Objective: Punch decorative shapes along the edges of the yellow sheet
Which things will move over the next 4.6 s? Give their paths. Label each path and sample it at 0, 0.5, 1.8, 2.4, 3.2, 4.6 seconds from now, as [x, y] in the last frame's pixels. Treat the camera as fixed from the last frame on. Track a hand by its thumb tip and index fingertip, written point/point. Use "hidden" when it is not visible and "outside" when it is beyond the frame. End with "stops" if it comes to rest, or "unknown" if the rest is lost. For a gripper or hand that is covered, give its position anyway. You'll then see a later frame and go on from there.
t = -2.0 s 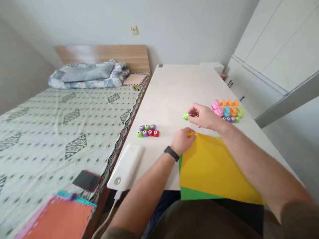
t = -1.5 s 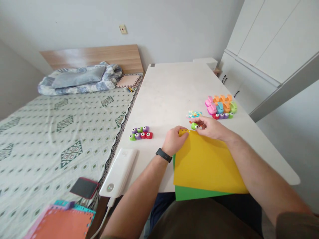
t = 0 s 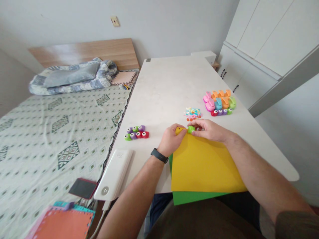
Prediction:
left hand: [186, 130]/[185, 130] [186, 130]/[186, 130] [186, 134]/[184, 134] [187, 134]/[185, 134] [193, 137]/[185, 132] [193, 137]/[187, 132]
right hand: [192, 134]/[187, 126] [192, 135]/[188, 131] [191, 137]/[189, 133] stops

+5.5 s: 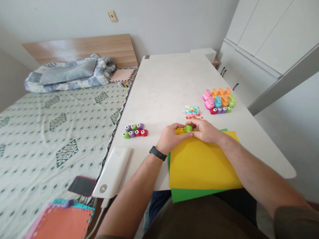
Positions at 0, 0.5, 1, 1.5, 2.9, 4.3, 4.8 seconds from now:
small green craft punch: [188, 128] [192, 121] [192, 121] [194, 119] [199, 114] [212, 108] [212, 109]
left hand: [192, 135]/[186, 128] [186, 133]/[185, 128] stops
right hand: [191, 134]/[186, 129] [193, 121]/[190, 122] [194, 116]/[190, 121] [195, 116]/[193, 118] [200, 111]/[198, 115] [216, 103]/[208, 110] [217, 104]/[208, 110]

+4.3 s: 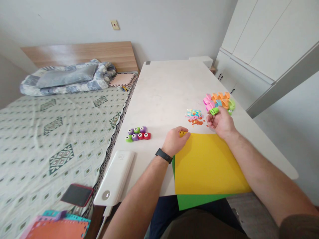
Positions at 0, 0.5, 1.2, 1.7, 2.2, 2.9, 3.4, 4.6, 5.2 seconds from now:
small green craft punch: [214, 111] [215, 112] [215, 111] [217, 110] [216, 110] [215, 110] [214, 111] [214, 109] [236, 99]
right hand: [219, 106]/[211, 113] [219, 106]/[211, 113] [219, 105]/[211, 112] [220, 104]/[212, 111] [219, 105]/[212, 111] [219, 103]/[212, 112] [217, 104]/[210, 113] [218, 103]/[213, 113] [241, 95]/[240, 98]

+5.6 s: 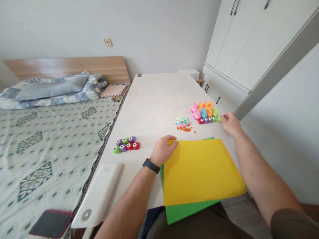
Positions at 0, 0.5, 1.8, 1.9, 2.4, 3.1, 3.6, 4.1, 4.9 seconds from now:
right hand: [221, 116]/[223, 117] [218, 117]/[218, 118] [223, 117]/[222, 116] [224, 117]/[222, 115] [224, 116]/[222, 114] [225, 116]/[226, 112] stops

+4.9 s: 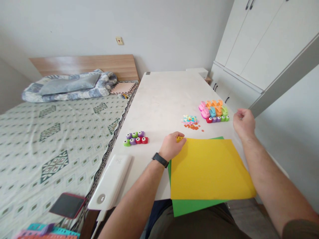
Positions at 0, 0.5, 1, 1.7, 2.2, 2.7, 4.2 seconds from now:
small purple craft punch: [141, 134] [141, 134] [142, 134] [173, 116] [190, 132] stops
right hand: [237, 115]/[239, 110] [195, 112]/[195, 105] [140, 136]/[140, 131] [172, 118]/[175, 115] [191, 136]/[186, 129] [191, 137]/[187, 129] [190, 137]/[187, 133]

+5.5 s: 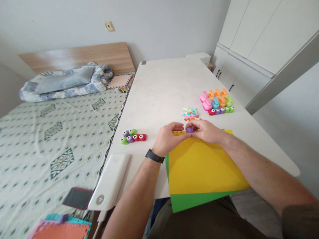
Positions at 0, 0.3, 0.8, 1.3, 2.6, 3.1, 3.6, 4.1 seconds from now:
small purple craft punch: [189, 130] [189, 132] [189, 132] [189, 132] [188, 131] [188, 131] [190, 132] [193, 124]
left hand: [190, 135]/[185, 126] [194, 138]/[189, 129] [194, 137]/[190, 132] [190, 138]/[186, 131] [185, 135]/[184, 131] stops
right hand: [188, 136]/[187, 131] [190, 137]/[186, 133] [191, 137]/[186, 133] [190, 137]/[186, 133] [189, 135]/[184, 130] [189, 136]/[184, 131] [190, 138]/[186, 132] [192, 127]/[190, 124]

